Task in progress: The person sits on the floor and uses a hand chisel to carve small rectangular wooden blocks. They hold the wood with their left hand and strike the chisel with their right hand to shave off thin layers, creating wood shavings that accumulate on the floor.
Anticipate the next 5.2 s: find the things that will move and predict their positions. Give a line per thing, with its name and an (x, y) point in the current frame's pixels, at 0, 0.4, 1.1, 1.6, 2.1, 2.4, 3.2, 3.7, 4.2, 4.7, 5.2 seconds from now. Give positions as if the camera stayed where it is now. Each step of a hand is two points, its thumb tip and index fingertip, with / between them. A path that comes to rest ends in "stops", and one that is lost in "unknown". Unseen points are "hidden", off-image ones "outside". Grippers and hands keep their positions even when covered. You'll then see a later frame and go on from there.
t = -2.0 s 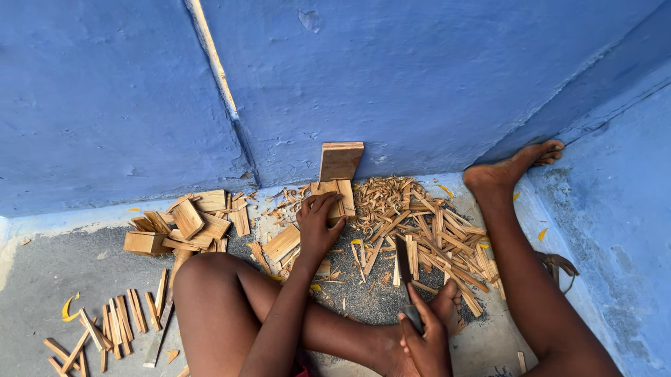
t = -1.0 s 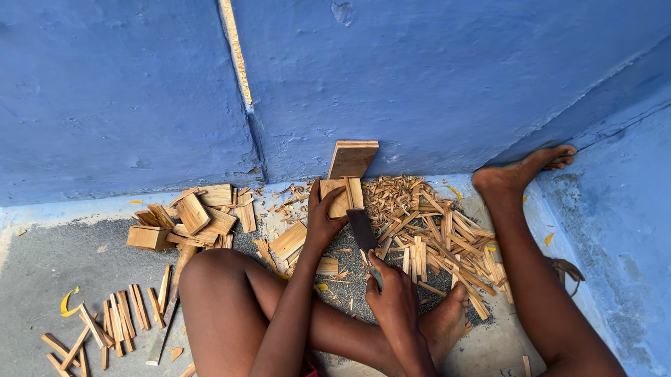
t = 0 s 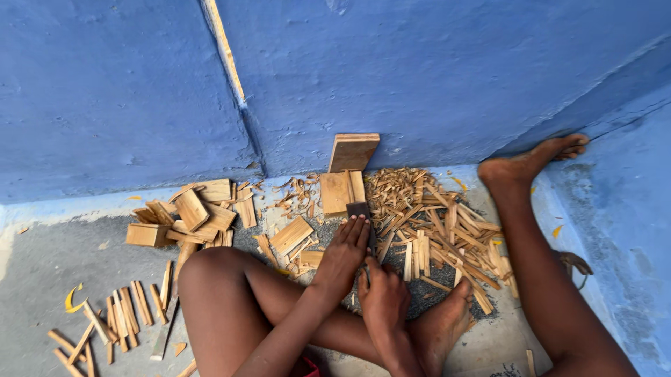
wide dark-bladed chisel with grey handle: (364, 236) (359, 206) (367, 216) (365, 235) (358, 219) (357, 214) (357, 216) (409, 229) (394, 227) (366, 237) (363, 239)
left hand: (363, 248)/(365, 219) (352, 229)/(354, 196) (350, 218)/(337, 178) (337, 244)/(352, 206) (347, 243)/(353, 207) (347, 230)/(352, 197) (341, 236)/(348, 197) (338, 204)/(335, 178) (351, 216)/(343, 194) (348, 211)/(344, 195) (347, 213)/(332, 177)
right hand: (363, 275)/(369, 258) (362, 251)/(363, 233) (371, 246)/(377, 214) (365, 266)/(366, 244) (358, 252)/(363, 239) (359, 243)/(363, 230) (352, 244)/(355, 230) (408, 243)/(411, 228) (391, 255)/(394, 238) (370, 262)/(373, 247) (363, 266)/(369, 251)

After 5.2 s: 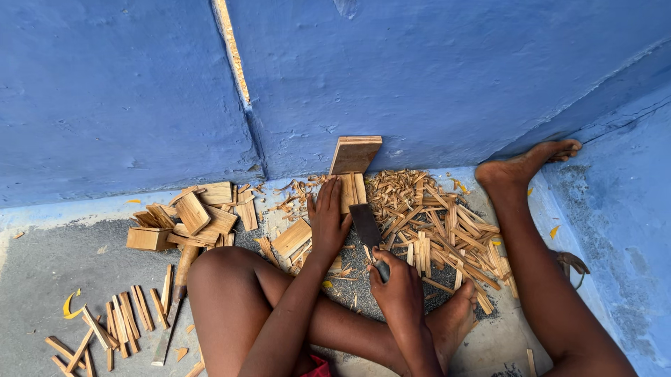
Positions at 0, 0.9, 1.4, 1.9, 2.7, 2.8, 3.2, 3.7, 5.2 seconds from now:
wide dark-bladed chisel with grey handle: (371, 241) (367, 236) (371, 233) (370, 209) (386, 226) (381, 227) (368, 228) (366, 212) (364, 220)
left hand: (352, 215)/(338, 179) (363, 251)/(373, 214) (367, 248)/(374, 211) (364, 225)/(376, 188) (337, 295)/(341, 275) (344, 307)/(346, 287) (357, 300)/(357, 287) (355, 250)/(366, 212) (356, 233)/(363, 200)
right hand: (371, 268)/(377, 253) (367, 267)/(372, 252) (374, 264)/(378, 252) (373, 238)/(376, 228) (385, 252)/(388, 231) (381, 253)/(384, 234) (370, 252)/(373, 238) (371, 245)/(373, 232) (366, 246)/(370, 235)

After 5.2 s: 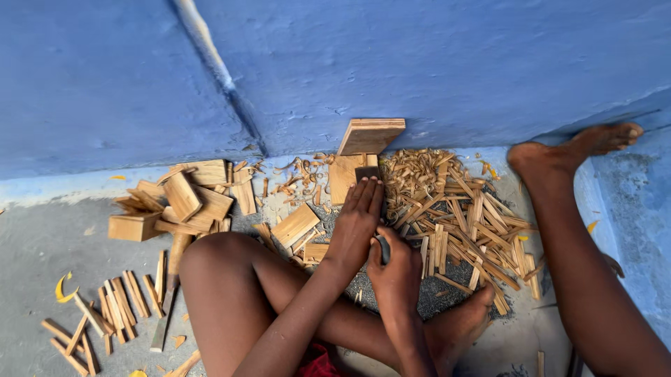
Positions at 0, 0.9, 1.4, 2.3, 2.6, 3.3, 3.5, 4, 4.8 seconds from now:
wide dark-bladed chisel with grey handle: (375, 209) (372, 210) (438, 228) (396, 234) (392, 234) (382, 213) (384, 211) (387, 210) (411, 219)
left hand: (364, 223)/(375, 185) (361, 206)/(371, 174) (354, 184)/(355, 160) (368, 197)/(360, 177) (366, 197)/(349, 162) (362, 215)/(375, 183) (366, 219)/(373, 186) (366, 204)/(374, 169) (365, 202)/(356, 172)
right hand: (375, 243)/(380, 229) (372, 241)/(375, 227) (445, 241)/(436, 224) (398, 260)/(400, 238) (398, 261)/(400, 241) (383, 243)/(388, 224) (385, 241)/(389, 224) (380, 238)/(384, 221) (413, 246)/(417, 224)

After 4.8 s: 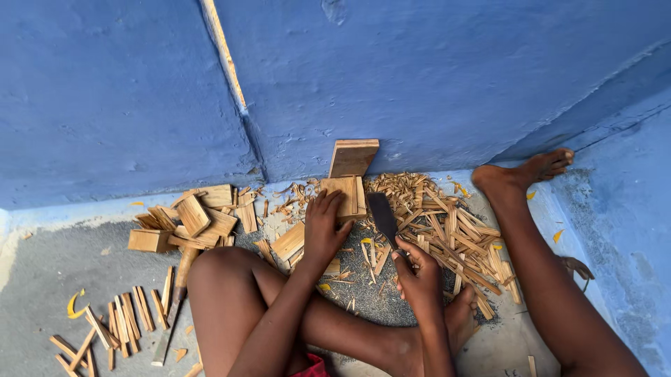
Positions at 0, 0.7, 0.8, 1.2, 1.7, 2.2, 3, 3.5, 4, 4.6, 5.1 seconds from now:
wide dark-bladed chisel with grey handle: (390, 232) (379, 247) (379, 248) (376, 245) (371, 237) (364, 231) (364, 219) (366, 225) (367, 239) stops
left hand: (351, 221)/(342, 195) (356, 220)/(339, 183) (356, 221)/(339, 182) (358, 219)/(334, 179) (357, 218)/(333, 178) (350, 238)/(358, 200) (357, 225)/(362, 197) (353, 222)/(359, 190) (349, 218)/(343, 184) (358, 233)/(361, 209) (357, 234)/(360, 209)
right hand: (393, 256)/(395, 237) (385, 271)/(386, 252) (385, 269)/(385, 251) (386, 273)/(385, 251) (377, 266)/(379, 246) (369, 261)/(366, 242) (364, 243)/(369, 228) (364, 252)/(369, 226) (372, 266)/(373, 245) (364, 271)/(368, 248) (362, 267)/(368, 250)

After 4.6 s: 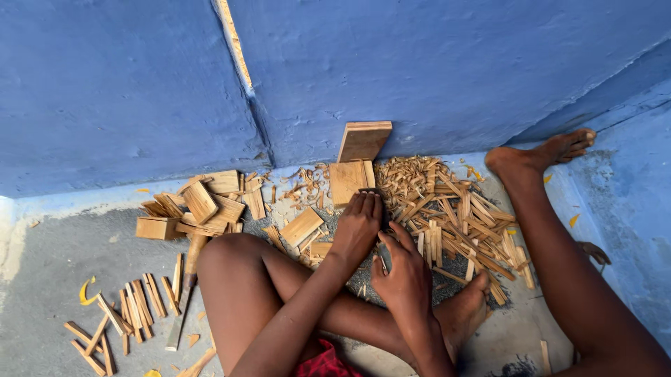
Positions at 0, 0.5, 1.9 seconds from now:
wide dark-bladed chisel with grey handle: (379, 228) (377, 223) (387, 200)
left hand: (372, 215)/(374, 191) (370, 217)/(374, 191) (374, 202)/(362, 158)
right hand: (379, 254)/(384, 231) (377, 251)/(383, 233) (387, 222)/(389, 206)

